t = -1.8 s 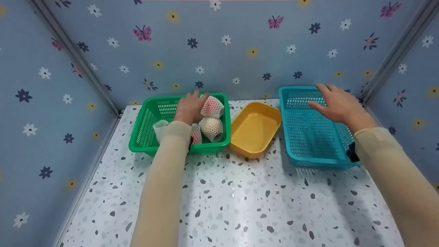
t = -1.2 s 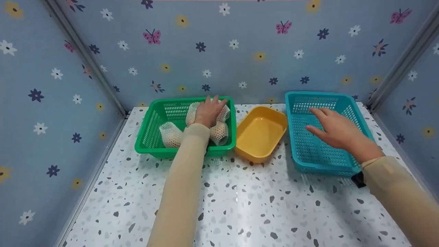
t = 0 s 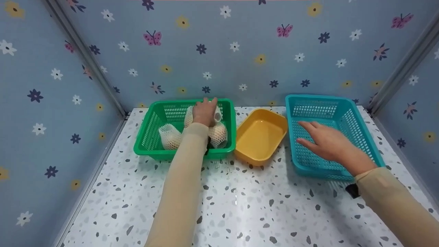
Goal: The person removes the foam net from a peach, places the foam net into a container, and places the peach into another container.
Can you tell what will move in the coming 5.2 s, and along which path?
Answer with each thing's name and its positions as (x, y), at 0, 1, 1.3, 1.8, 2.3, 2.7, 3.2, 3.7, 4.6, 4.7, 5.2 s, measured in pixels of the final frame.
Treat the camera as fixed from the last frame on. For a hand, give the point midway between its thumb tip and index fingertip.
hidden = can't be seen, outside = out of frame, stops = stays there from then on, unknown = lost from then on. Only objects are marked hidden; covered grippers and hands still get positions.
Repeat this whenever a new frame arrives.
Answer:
red peach: (216, 115) (218, 101) (225, 115) (246, 152) (257, 172) (259, 176) (261, 177) (262, 179) (262, 181) stops
white foam net: (217, 115) (218, 101) (225, 114) (246, 150) (257, 170) (259, 175) (261, 176) (262, 179) (262, 181) stops
left hand: (213, 105) (216, 98) (221, 110) (241, 143) (255, 164) (258, 170) (260, 171) (260, 172) (257, 175) (254, 175) (239, 183)
right hand: (292, 129) (285, 152) (286, 155) (288, 162) (286, 167) (284, 171) (288, 174) (287, 177) (283, 180) (281, 179) (261, 174)

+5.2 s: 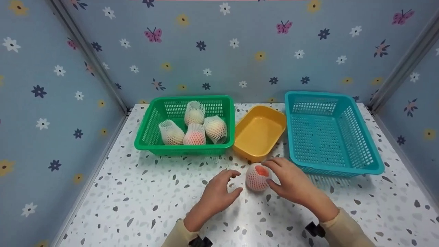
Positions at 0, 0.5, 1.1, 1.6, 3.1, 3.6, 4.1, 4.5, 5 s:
white foam net: (258, 178) (255, 178) (256, 177) (258, 175) (267, 150) (264, 128) (259, 122) stops
left hand: (236, 178) (231, 186) (232, 187) (231, 184) (231, 158) (232, 160) (232, 166) (230, 164) (228, 167)
right hand: (258, 169) (248, 169) (253, 166) (257, 161) (269, 137) (267, 119) (260, 116) (260, 118) (259, 120)

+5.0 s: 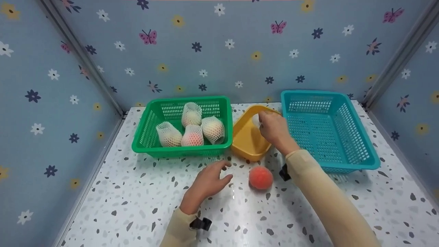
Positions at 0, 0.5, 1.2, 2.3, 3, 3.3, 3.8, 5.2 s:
white foam net: (258, 121) (257, 125) (255, 135) stops
left hand: (227, 167) (229, 169) (232, 172) (233, 176) (235, 179) (229, 179) (220, 147) (211, 123)
right hand: (256, 119) (254, 123) (248, 138) (244, 143) (250, 143) (255, 155) (256, 176) (262, 191)

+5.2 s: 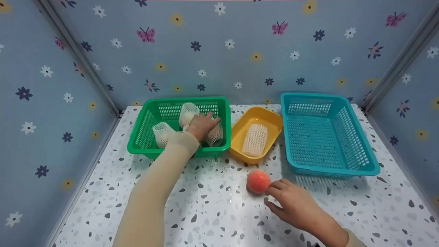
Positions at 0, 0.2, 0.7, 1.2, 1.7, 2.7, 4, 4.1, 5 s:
yellow-pink peach: (213, 132) (213, 132) (214, 132) (214, 129) (213, 122) (222, 148) (237, 171) stops
white foam net: (214, 134) (214, 134) (215, 133) (216, 129) (215, 122) (222, 148) (238, 169) stops
left hand: (209, 125) (211, 125) (213, 127) (213, 123) (209, 118) (220, 141) (236, 159) stops
right hand: (260, 197) (260, 197) (263, 200) (260, 204) (260, 204) (264, 206) (270, 207) stops

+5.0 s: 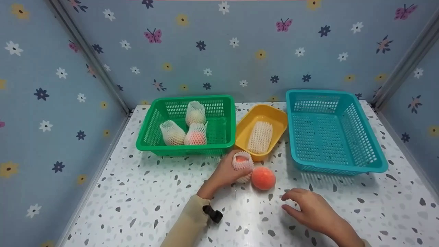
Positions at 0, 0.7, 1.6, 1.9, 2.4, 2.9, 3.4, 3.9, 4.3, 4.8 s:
white foam net: (241, 166) (240, 168) (238, 169) (238, 170) (239, 170) (241, 166) (244, 162) (254, 155) (261, 143) (268, 124)
left hand: (242, 157) (220, 166) (220, 176) (221, 176) (221, 176) (221, 177) stops
right hand: (276, 201) (262, 173) (233, 156) (234, 157) (235, 156) (238, 150) (242, 145) (257, 141) (266, 132) (271, 115)

